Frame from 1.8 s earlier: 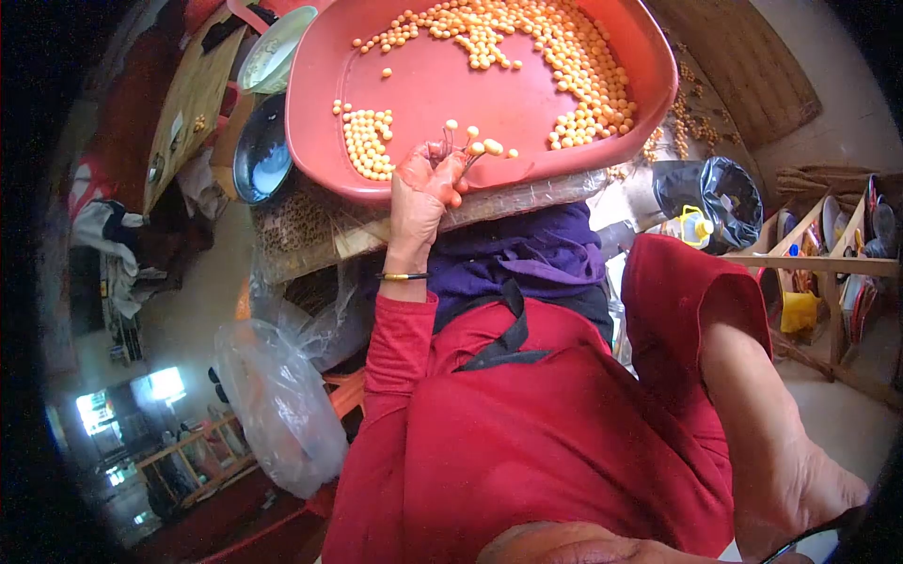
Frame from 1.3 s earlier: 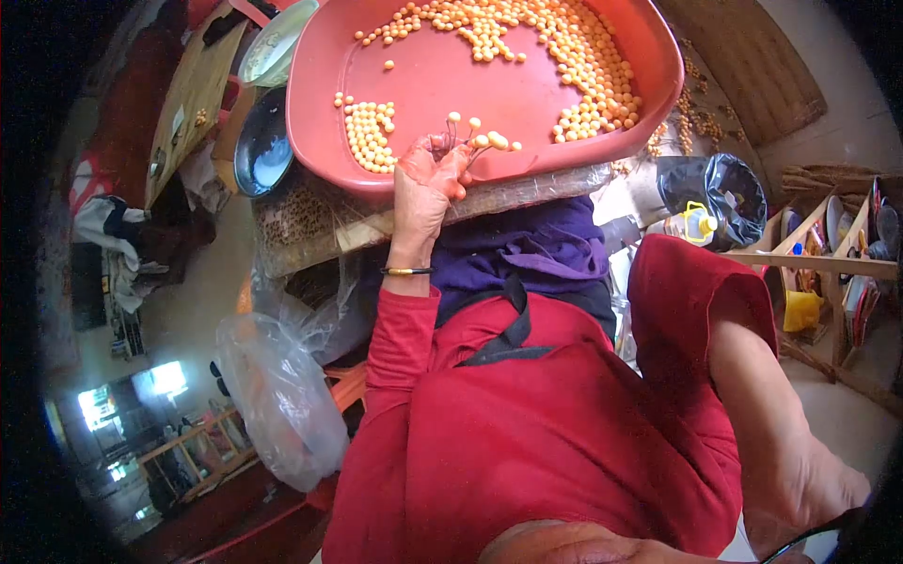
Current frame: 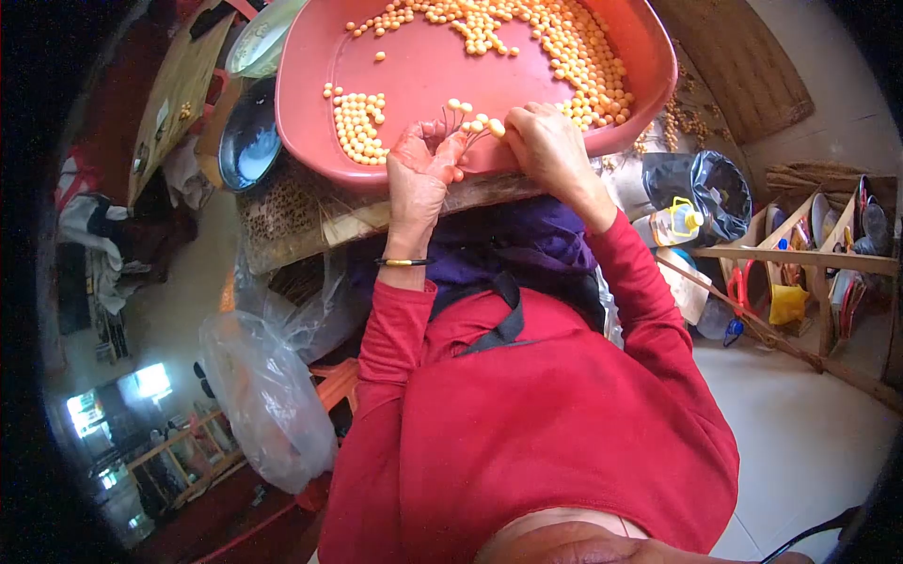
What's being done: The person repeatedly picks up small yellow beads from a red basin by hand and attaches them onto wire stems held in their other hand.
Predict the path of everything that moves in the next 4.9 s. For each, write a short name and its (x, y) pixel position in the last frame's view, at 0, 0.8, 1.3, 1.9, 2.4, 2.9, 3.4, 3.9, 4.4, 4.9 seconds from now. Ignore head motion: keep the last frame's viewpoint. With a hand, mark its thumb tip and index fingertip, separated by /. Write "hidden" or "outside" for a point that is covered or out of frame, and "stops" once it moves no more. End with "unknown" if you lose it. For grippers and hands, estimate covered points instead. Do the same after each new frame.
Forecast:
right hand: (506, 132)/(519, 133) (480, 127)/(478, 119) (482, 129)/(479, 122) (480, 133)/(479, 124) (477, 137)/(474, 126) (478, 134)/(476, 126) (477, 136)/(476, 129) (476, 134)/(476, 133) stops

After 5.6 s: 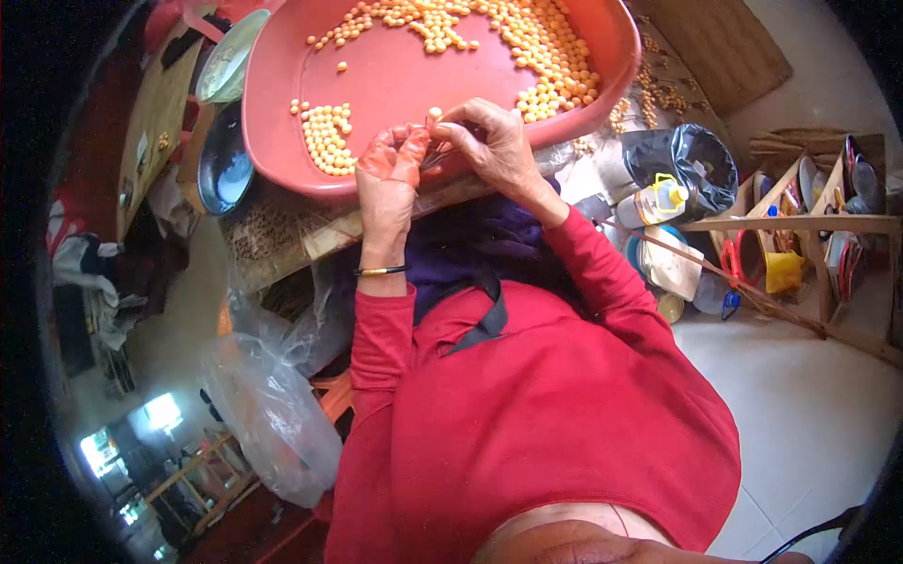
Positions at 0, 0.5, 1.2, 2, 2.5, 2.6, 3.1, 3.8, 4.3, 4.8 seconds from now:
branched wire stem with yellow beads: (433, 144) (437, 143) (451, 154) (453, 158) (453, 161) (453, 160) (416, 134) (410, 110) (433, 103) (441, 100)
small yellow bead: hidden hidden (469, 117) (453, 136) hidden hidden hidden hidden hidden hidden
left hand: (424, 134)/(420, 126) (423, 136)/(421, 132) (442, 142)/(438, 138) (444, 146)/(438, 140) (443, 145)/(441, 143) (442, 145)/(440, 144) (401, 129)/(405, 115) (389, 112)/(385, 96) (403, 118)/(392, 101) (411, 125)/(403, 109)
right hand: (447, 129)/(447, 129) (512, 96)/(509, 94) (473, 106)/(474, 102) (456, 126)/(455, 126) (452, 135)/(451, 134) (451, 136)/(449, 135) (466, 119)/(458, 120) (435, 179)/(429, 188) (462, 165)/(445, 177) (469, 163)/(453, 170)

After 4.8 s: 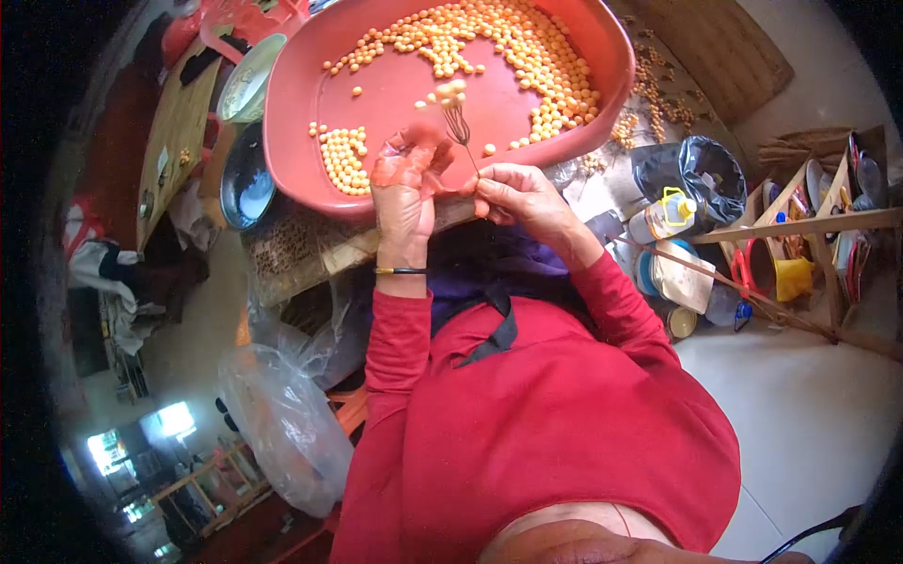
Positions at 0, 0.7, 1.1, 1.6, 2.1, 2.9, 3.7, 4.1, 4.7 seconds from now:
branched wire stem with yellow beads: (456, 121) (577, 164) (582, 159) (582, 159) hidden hidden hidden hidden hidden
dark branched wire stem: hidden hidden hidden hidden hidden hidden (348, 229) (348, 229) (342, 200)
left hand: (428, 146)/(419, 130) (403, 158)/(395, 138) (402, 164)/(395, 142) (404, 164)/(399, 144) (453, 155)/(452, 144) (319, 196)/(315, 201) (314, 207)/(315, 209) (312, 212)/(310, 210) (307, 215)/(305, 203)
right hand: (484, 182)/(469, 189) (577, 201)/(571, 200) (571, 201)/(569, 202) (582, 121)/(578, 124) (601, 190)/(597, 188) (635, 175)/(626, 171) (436, 233)/(432, 223) (399, 236)/(401, 229) (398, 233)/(393, 226)

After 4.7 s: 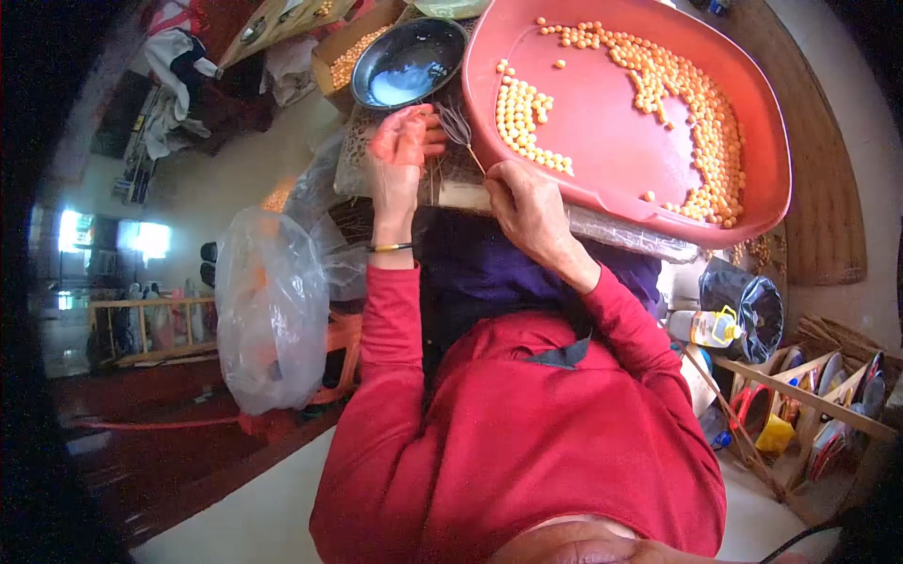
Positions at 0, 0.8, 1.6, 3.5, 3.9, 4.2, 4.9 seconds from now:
dark branched wire stem: (459, 131) (447, 154) (448, 146) (464, 153) (470, 160) (475, 159) (520, 136)
left hand: (422, 123)/(425, 111) (432, 126)/(436, 117) (407, 127)/(442, 100) (455, 136)/(458, 130) (454, 140)/(463, 140) (460, 136)/(465, 135) (459, 142)/(462, 125)
right hand: (495, 192)/(495, 184) (501, 199)/(496, 194) (513, 195)/(507, 184) (529, 181)/(526, 176) (537, 190)/(531, 182) (543, 193)/(538, 186) (576, 184)/(569, 184)

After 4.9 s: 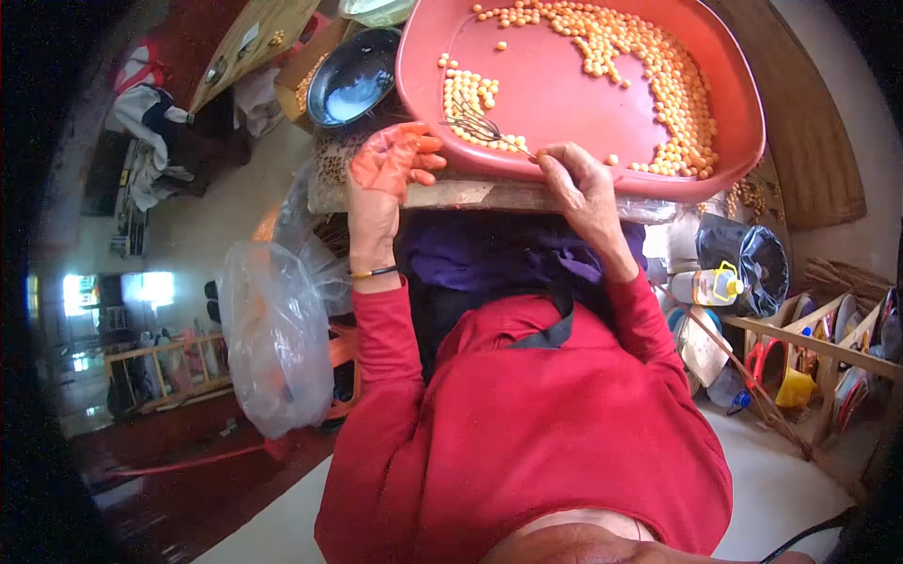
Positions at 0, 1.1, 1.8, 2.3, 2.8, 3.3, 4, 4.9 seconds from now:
dark branched wire stem: (481, 127) (507, 139) (511, 143) (509, 143) (508, 143) (509, 139) (514, 144) (516, 145)
small yellow bead: (612, 159) hidden (587, 130) (575, 131) (543, 139) (546, 136) (556, 149) hidden
left hand: (418, 144)/(421, 127) (515, 136)/(517, 124) (531, 145)/(533, 141) (528, 145)/(530, 140) (529, 140)/(530, 136) (522, 133)/(525, 128) (531, 143)/(536, 142) unknown
right hand: (544, 163)/(538, 164) (606, 157)/(609, 150) (585, 128)/(586, 131) (564, 131)/(566, 134) (542, 135)/(547, 136) (545, 137)/(549, 136) (621, 153)/(630, 154) (553, 136)/(556, 137)

